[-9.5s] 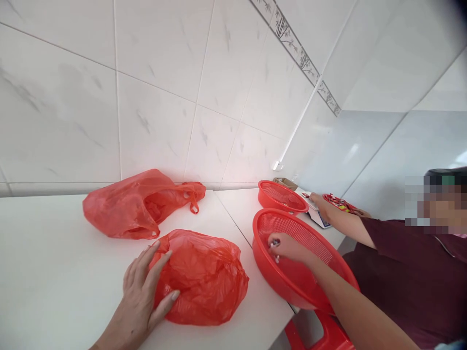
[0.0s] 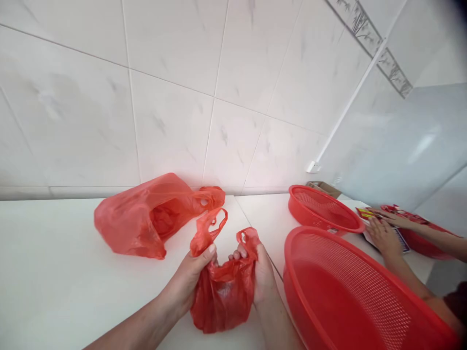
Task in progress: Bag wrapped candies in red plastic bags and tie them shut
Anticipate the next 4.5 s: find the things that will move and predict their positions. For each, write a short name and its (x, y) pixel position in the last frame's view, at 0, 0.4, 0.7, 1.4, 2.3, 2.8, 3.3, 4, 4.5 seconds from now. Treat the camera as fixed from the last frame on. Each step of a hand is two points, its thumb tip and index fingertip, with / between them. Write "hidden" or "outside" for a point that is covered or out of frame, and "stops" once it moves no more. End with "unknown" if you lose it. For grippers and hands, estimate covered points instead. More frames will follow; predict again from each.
red plastic bag: (223, 292) (214, 286) (221, 283) (215, 310) (206, 313) (207, 310) (213, 312) (234, 295) (237, 301)
left hand: (221, 245)/(218, 258) (209, 232)/(206, 245) (206, 233)/(209, 243) (215, 245)/(221, 251) (208, 245)/(209, 273) (218, 261)/(214, 257) (221, 268)/(224, 260) (241, 340)/outside outside
right hand: (348, 241)/(360, 238) (224, 268)/(215, 256) (252, 240)/(247, 246) (228, 249)/(216, 244) (231, 249)/(212, 255) (213, 270)/(215, 254) (219, 266)/(217, 262) (241, 250)/(239, 244) (248, 244)/(247, 235)

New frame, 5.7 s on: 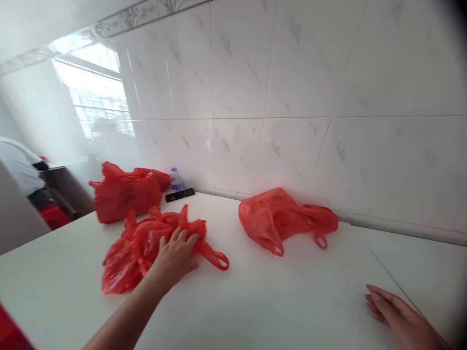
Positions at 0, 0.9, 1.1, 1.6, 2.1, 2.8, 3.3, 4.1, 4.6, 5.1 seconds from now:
red plastic bag: (182, 236) (206, 227) stops
red plastic bag: (323, 220) (337, 221) (370, 245) (355, 259) (368, 272) (358, 262) (374, 282) (338, 300) (336, 280) (333, 306)
left hand: (195, 257)/(203, 239) (351, 257)/(351, 252) (364, 285)/(374, 286) (354, 266)/(346, 234) (348, 252)/(340, 266) (321, 232)/(325, 241) (350, 266)/(353, 245) (308, 254)/(316, 261) (298, 233)/(295, 231) (321, 272)/(325, 263)

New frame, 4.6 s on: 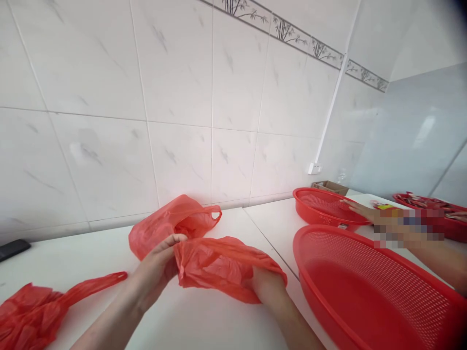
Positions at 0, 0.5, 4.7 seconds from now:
red plastic bag: (226, 267) (232, 289) (232, 302)
left hand: (187, 245)/(186, 243) (220, 266)/(223, 255) (194, 298)/(200, 283)

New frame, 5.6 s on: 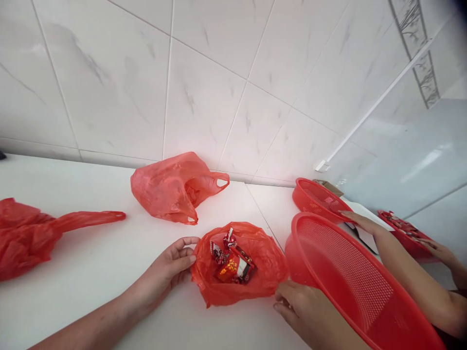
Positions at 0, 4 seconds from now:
left hand: (200, 254)/(203, 244) (225, 216)/(230, 212)
right hand: (283, 299)/(283, 309) (278, 226)/(270, 220)

